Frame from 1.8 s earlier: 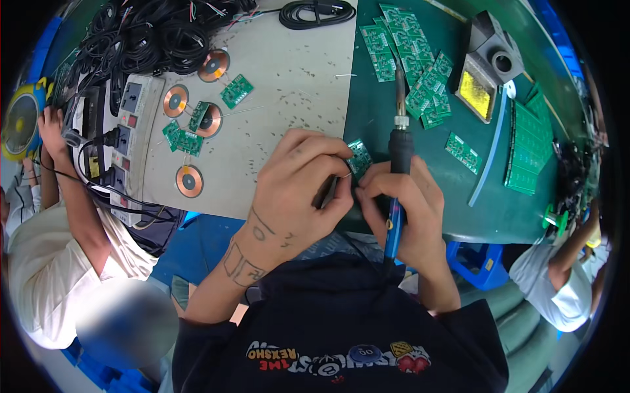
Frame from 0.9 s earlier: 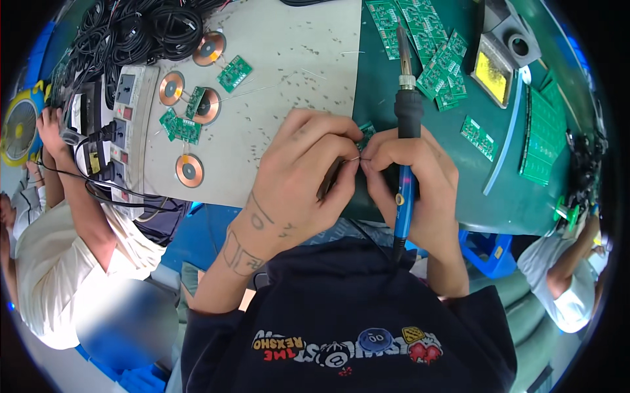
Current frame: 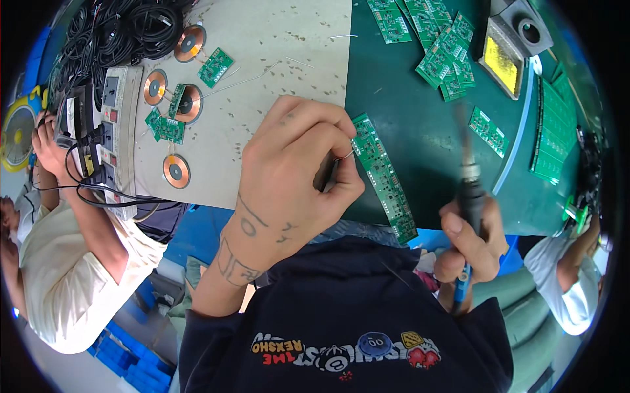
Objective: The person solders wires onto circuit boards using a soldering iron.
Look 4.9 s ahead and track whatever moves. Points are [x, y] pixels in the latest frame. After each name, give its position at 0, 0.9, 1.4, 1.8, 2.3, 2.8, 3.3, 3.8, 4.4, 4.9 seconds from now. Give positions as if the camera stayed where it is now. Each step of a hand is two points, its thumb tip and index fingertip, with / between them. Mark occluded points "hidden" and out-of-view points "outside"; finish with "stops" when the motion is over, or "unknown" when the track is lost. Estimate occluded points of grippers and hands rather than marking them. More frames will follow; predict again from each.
blue-handled soldering iron: [471, 201] [409, 225] [425, 227] [473, 179] [435, 158] [430, 140] [425, 138] [487, 221] [418, 248] [403, 236]
long green circuit board strip: [384, 178] [383, 176] [388, 187] [389, 185] [383, 163] [380, 161] [380, 160] [386, 191] [382, 193] [380, 190]
left hand: [334, 166]/[342, 161] [338, 166]/[346, 163] [342, 167]/[348, 166] [341, 168]/[346, 164] [337, 176]/[346, 163] [343, 178]/[353, 170] [346, 174]/[350, 172] [344, 175]/[350, 174] [338, 169]/[341, 171] unknown
right hand: [431, 233]/[439, 208] [402, 252]/[393, 235] [413, 244]/[403, 232] [433, 188]/[450, 151] [373, 186]/[389, 189] [370, 179]/[386, 174] [377, 180]/[380, 174] [423, 267]/[443, 236] [405, 259]/[411, 239] [396, 246]/[387, 238]

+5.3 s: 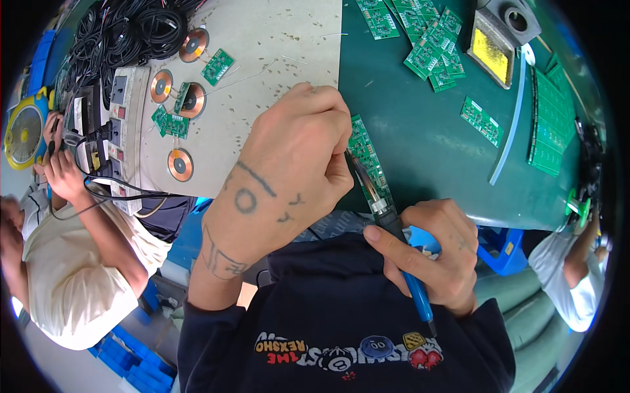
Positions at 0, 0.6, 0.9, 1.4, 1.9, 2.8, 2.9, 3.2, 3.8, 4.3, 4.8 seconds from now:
blue-handled soldering iron: [390, 225] [426, 173] [404, 153] [408, 149] [410, 142] [416, 206] [412, 205] [402, 217] [388, 221] [387, 222] [424, 206]
long green circuit board strip: [371, 173] [377, 183] [369, 167] [371, 165] [372, 161] [372, 185] [372, 185] [371, 185] [367, 178] [369, 179] [371, 187]
left hand: [327, 158]/[328, 158] [332, 160]/[333, 160] [337, 171]/[342, 168] [341, 169]/[348, 165] [340, 165]/[344, 164] [327, 165]/[328, 166] [326, 165]/[328, 165] [325, 163]/[328, 163] [330, 163]/[328, 165] stops
right hand: [389, 242]/[372, 229] [390, 204]/[388, 182] [375, 182]/[370, 170] [376, 176]/[371, 167] [380, 171]/[375, 161] [400, 217]/[411, 193] [401, 220]/[412, 194] [395, 235]/[396, 212] [384, 234]/[376, 228] [385, 235]/[379, 227] [411, 221]/[413, 212]

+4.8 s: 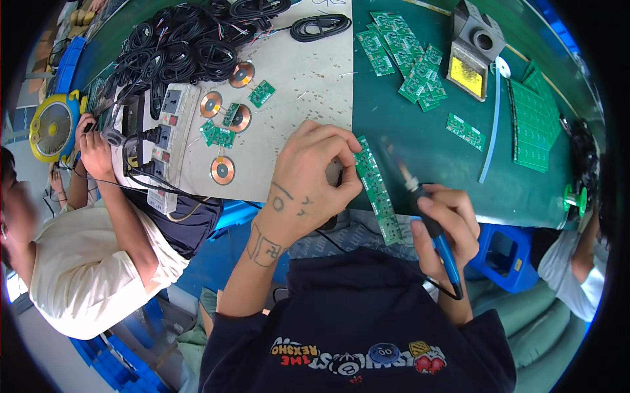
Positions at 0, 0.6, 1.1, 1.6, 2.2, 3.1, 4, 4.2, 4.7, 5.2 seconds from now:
blue-handled soldering iron: [421, 201] [397, 161] [430, 166] [430, 163] [436, 126] [426, 131] [423, 126] [420, 129] [443, 136] [410, 152]
long green circuit board strip: [377, 191] [369, 180] [383, 180] [388, 185] [397, 159] [392, 147] stops
coiled black cable: [328, 222] [331, 218] [317, 242] [341, 177] [305, 132] stops
coiled black cable: [261, 7] [261, 7] [261, 7] [261, 7] [261, 7] [261, 7] [286, 26] [278, 48] [266, 181] [277, 220]
left hand: [347, 172]/[344, 171] [317, 235]/[310, 228] [333, 259]/[313, 245] [341, 200]/[326, 189] [342, 353]/[352, 352] [396, 192]/[409, 170] [277, 36]/[292, 19] [277, 77]/[270, 31] [254, 198]/[246, 168] [272, 229]/[273, 196]
right hand: [412, 218]/[412, 204] [383, 187]/[376, 174] [400, 187]/[412, 172] [403, 178]/[413, 168] [404, 153]/[418, 130] [406, 163]/[410, 135] [409, 157]/[408, 130] [412, 160]/[410, 133] [415, 169]/[423, 154] [379, 197]/[400, 186]

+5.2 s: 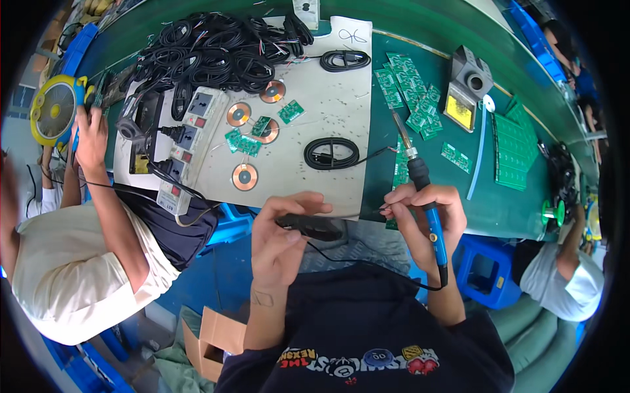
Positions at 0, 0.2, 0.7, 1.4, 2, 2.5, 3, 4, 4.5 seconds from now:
blue-handled soldering iron: [419, 174] [400, 179] [391, 186] [390, 184] [382, 184] [383, 182] [382, 182] [365, 154] [434, 151]
coiled black cable: [309, 227] [318, 254] [331, 243] [330, 240] [321, 238] [322, 235] [319, 233] [277, 227] [290, 225]
left hand: [297, 238]/[300, 207] [337, 263]/[344, 247] [357, 231]/[363, 230] [359, 222]/[362, 222] [349, 225]/[346, 227] [352, 230]/[350, 226] [345, 224]/[342, 222] [304, 215]/[301, 217] [315, 215]/[311, 215]
right hand: [391, 212]/[413, 200] [383, 217]/[393, 209] [377, 223]/[383, 213] [372, 226]/[381, 215] [359, 227]/[381, 202] [360, 225]/[379, 203] [364, 221]/[373, 203] [369, 168]/[366, 147] [412, 179]/[416, 161]

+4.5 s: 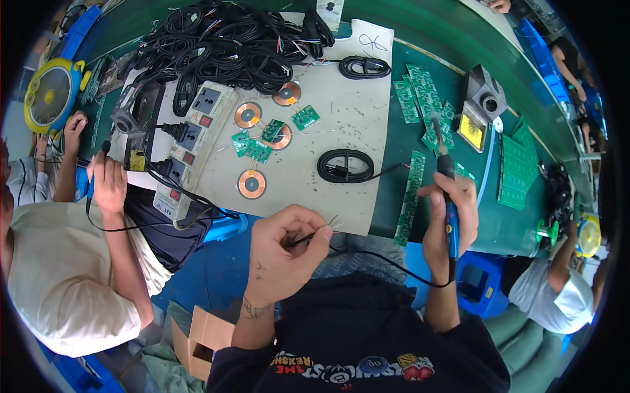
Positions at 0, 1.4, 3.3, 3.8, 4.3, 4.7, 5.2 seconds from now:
blue-handled soldering iron: [446, 170] [441, 212] [433, 235] [434, 236] [432, 236] [435, 234] [441, 222]
long green circuit board strip: [409, 197] [417, 186] stops
coiled black cable: [300, 240] [386, 189] stops
left hand: [323, 227]/[320, 228] [390, 194]/[389, 194] [393, 191]/[390, 193] [393, 191]/[389, 194] [392, 192]/[390, 194] stops
right hand: [421, 196]/[428, 179] [421, 232]/[425, 218] [426, 251]/[431, 227] [430, 253]/[432, 231] [431, 254]/[429, 232] [432, 253]/[434, 230] [430, 247]/[430, 225]

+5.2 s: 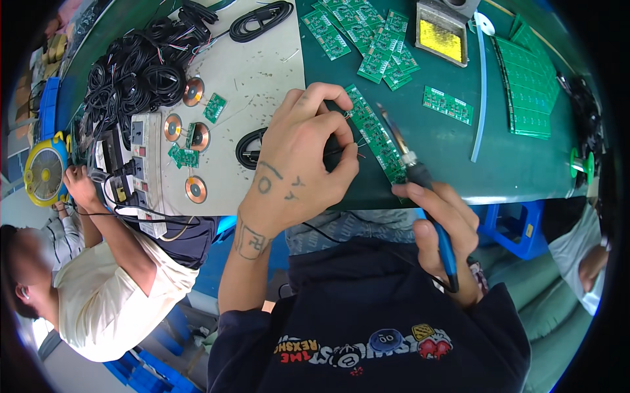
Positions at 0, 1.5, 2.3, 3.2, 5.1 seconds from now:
blue-handled soldering iron: [420, 180] [429, 197] [416, 196] [434, 171] [426, 194]
coiled black cable: [335, 152] hidden hidden [351, 144] [349, 151]
left hand: [343, 155]/[342, 155] [344, 141]/[348, 143] [347, 141]/[349, 144] [348, 148]/[351, 145] [351, 147]/[350, 146]
right hand: [408, 217]/[403, 188] [425, 221]/[417, 202] [415, 219]/[405, 198] [429, 203]/[422, 181] [444, 211]/[430, 188]

